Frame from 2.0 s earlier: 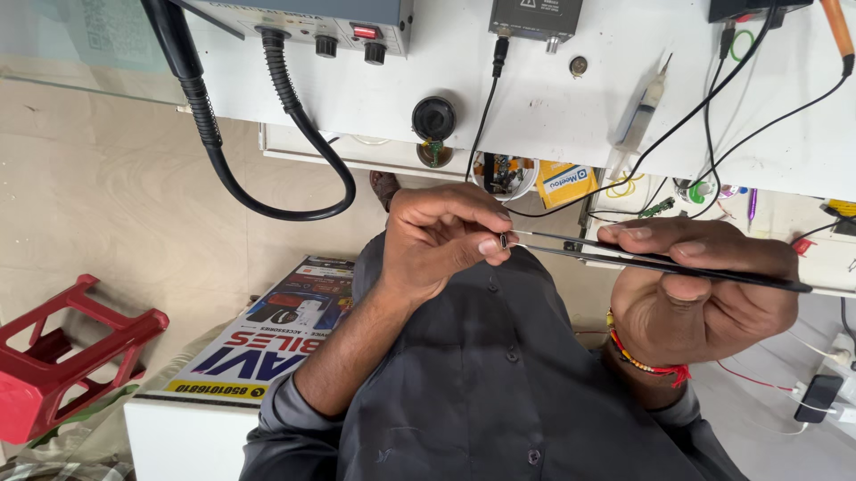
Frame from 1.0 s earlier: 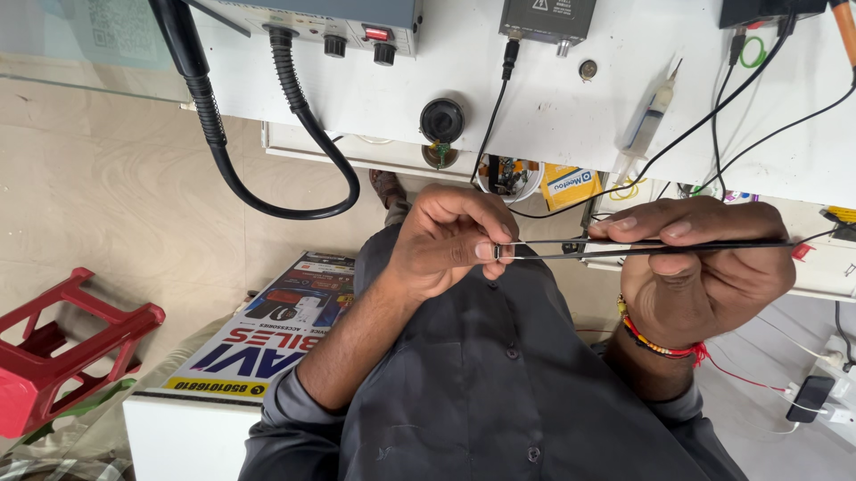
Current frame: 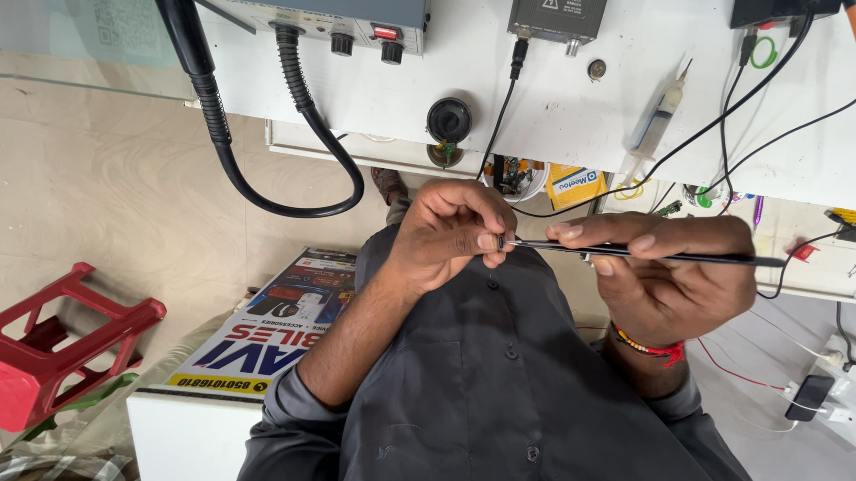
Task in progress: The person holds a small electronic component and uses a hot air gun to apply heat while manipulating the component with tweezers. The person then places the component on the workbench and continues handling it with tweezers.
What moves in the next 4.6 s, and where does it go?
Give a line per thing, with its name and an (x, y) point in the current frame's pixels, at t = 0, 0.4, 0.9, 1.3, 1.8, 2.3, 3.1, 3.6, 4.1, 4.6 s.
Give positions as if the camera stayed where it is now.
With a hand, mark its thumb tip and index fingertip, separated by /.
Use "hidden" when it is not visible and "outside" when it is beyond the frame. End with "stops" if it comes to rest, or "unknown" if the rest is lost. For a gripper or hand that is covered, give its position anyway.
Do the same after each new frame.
black tweezers: (650, 253) (648, 239) (614, 207) (585, 173) (625, 195) (604, 218) (587, 236) (582, 239) (578, 238) (576, 244)
small metal electronic component: (502, 242) (506, 227) (506, 205) (510, 184) (503, 187) (497, 187) (497, 191) (498, 191) (493, 190) (491, 195)
left hand: (492, 238)/(495, 228) (495, 223)/(503, 216) (488, 203)/(498, 193) (492, 188)/(499, 173) (478, 189)/(487, 171) (485, 191)/(494, 171) (486, 191)/(494, 176) (487, 193)/(495, 173) (481, 192)/(490, 173) (479, 195)/(490, 177)
right hand: (606, 246)/(649, 230) (605, 232)/(646, 216) (574, 210)/(607, 194) (556, 183)/(578, 159) (580, 198)/(603, 175) (561, 215)/(586, 197) (540, 223)/(568, 206) (540, 224)/(566, 212) (535, 223)/(560, 210) (529, 225)/(549, 208)

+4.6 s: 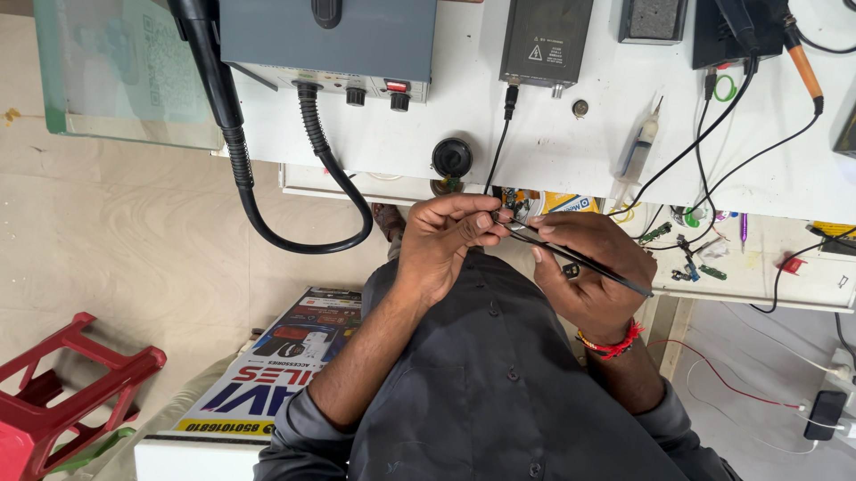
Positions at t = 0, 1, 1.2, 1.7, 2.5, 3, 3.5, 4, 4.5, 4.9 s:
black tweezers: (578, 258) (575, 245) (574, 246) (574, 241) (578, 245) (583, 247) (579, 248) (575, 251) (570, 251) (568, 256)
right hand: (533, 242)/(551, 226) (529, 238)/(545, 218) (527, 236)/(542, 215) (526, 238)/(534, 212) (528, 238)/(537, 221) (534, 235)/(540, 221) (537, 239)/(537, 232) (529, 233)/(534, 227) (518, 242)/(521, 224) (514, 240)/(520, 215)

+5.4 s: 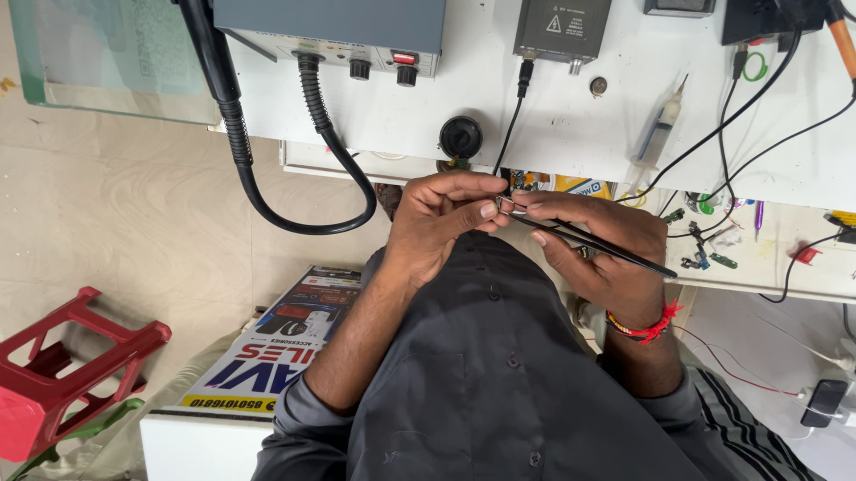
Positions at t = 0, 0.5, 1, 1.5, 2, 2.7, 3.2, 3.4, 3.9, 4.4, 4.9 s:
black tweezers: (591, 240) (575, 247) (563, 286) (583, 326) (585, 364) (586, 362) (591, 352) (593, 354) (588, 354) (591, 361) (589, 353)
small metal electronic component: (500, 203) (497, 199) (497, 227) (519, 270) (521, 298) (521, 304) (523, 304) (526, 306) (521, 305) (522, 304) (521, 297)
left hand: (488, 207)/(499, 181) (484, 201)/(494, 180) (488, 224)/(498, 207) (504, 273)/(513, 254) (510, 301)/(519, 282) (510, 308)/(519, 288) (513, 308)/(521, 291) (516, 310)/(522, 292) (512, 310)/(519, 291) (511, 307)/(524, 290) (510, 299)/(519, 283)
right hand: (533, 227)/(537, 203) (526, 223)/(530, 202) (522, 261)/(530, 239) (546, 308)/(552, 294) (547, 345)/(553, 333) (548, 349)/(555, 337) (551, 340)/(557, 329) (553, 341)/(559, 328) (549, 342)/(553, 331) (555, 342)/(562, 336) (554, 331)/(558, 327)

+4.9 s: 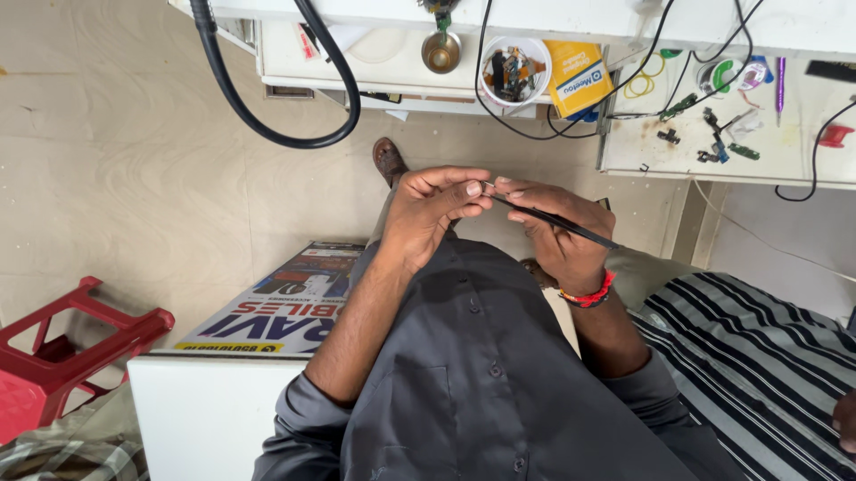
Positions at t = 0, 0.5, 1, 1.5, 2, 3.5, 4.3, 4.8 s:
black tweezers: (554, 220) (563, 156) (637, 98) (671, 48) (644, 40) (792, 33) (714, 98) (603, 156)
small metal electronic component: (484, 186) (491, 129) (548, 76) (569, 56) (544, 49) (663, 53) (625, 101) (548, 163)
left hand: (471, 187)/(482, 173) (478, 120)/(492, 110) (535, 71)/(550, 58) (539, 60)/(549, 54) (364, 67)/(387, 86) outside/(551, 48) (841, 227)/(845, 155) (440, 253)/(444, 260)
right hand: (515, 204)/(518, 194) (530, 130)/(526, 115) (596, 75)/(595, 63) (623, 39)/(619, 33) (589, 52)/(592, 38) (721, 48)/(723, 34) (675, 99)/(676, 89) (580, 157)/(582, 147)

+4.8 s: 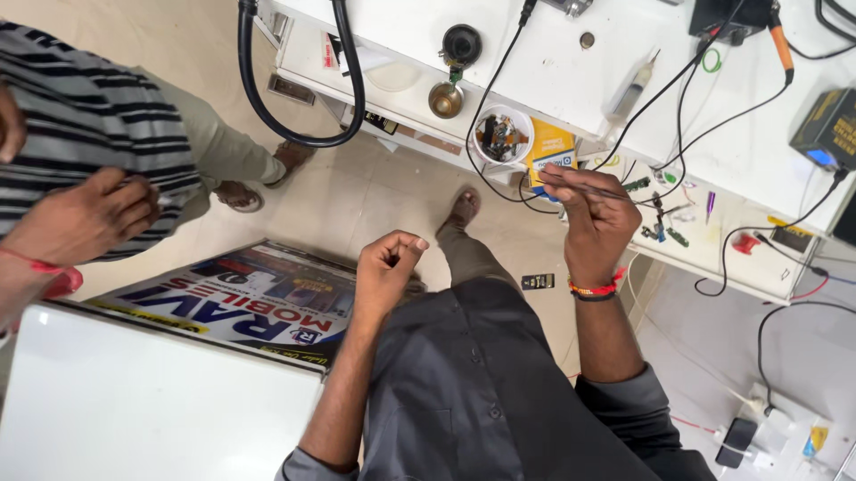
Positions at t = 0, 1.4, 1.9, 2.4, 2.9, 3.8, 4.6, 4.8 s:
black tweezers: (583, 187) (521, 100) (516, 95) (509, 101) (509, 102) (530, 102) (532, 104) (502, 102)
small metal electronic component: (538, 183) (481, 85) (472, 82) (466, 89) (467, 91) (487, 84) (487, 86) (462, 90)
black hot air gun with hose: outside outside outside outside outside (268, 55) (399, 141) (405, 141)
left hand: (422, 244)/(424, 251) (361, 43)/(360, 47) outside outside outside (298, 94)/(294, 82) (402, 156)/(402, 150) (406, 155)/(406, 149)
right hand: (565, 184)/(568, 176) (505, 97)/(509, 85) (497, 92)/(501, 82) (490, 100)/(495, 89) (489, 100)/(495, 89) (511, 99)/(519, 90) (514, 101)/(522, 90) (483, 99)/(487, 86)

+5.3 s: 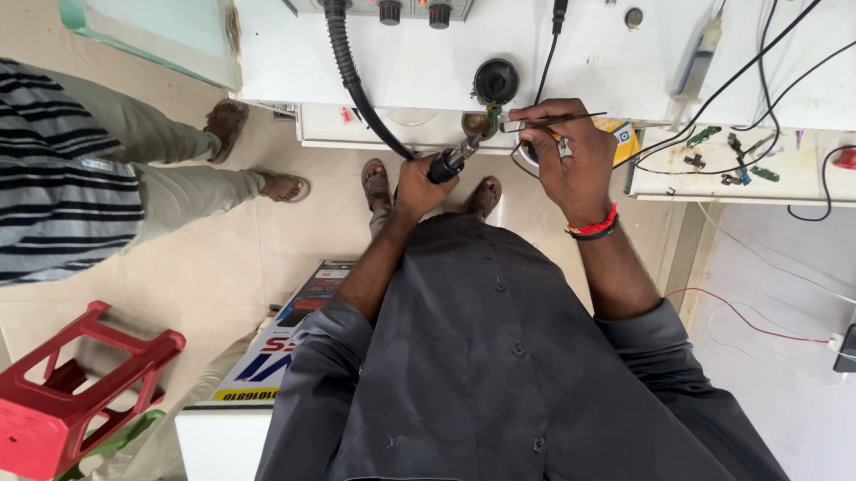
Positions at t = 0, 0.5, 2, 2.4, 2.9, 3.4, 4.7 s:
black tweezers: (556, 119) (553, 116) (533, 120) (532, 119) (534, 107) (541, 106) (548, 107)
right hand: (526, 123)/(533, 118) (526, 117)/(524, 102) (504, 126)/(508, 120) (508, 124)/(511, 121) (511, 120)/(517, 114) (513, 122)/(520, 109) (514, 123)/(522, 109)

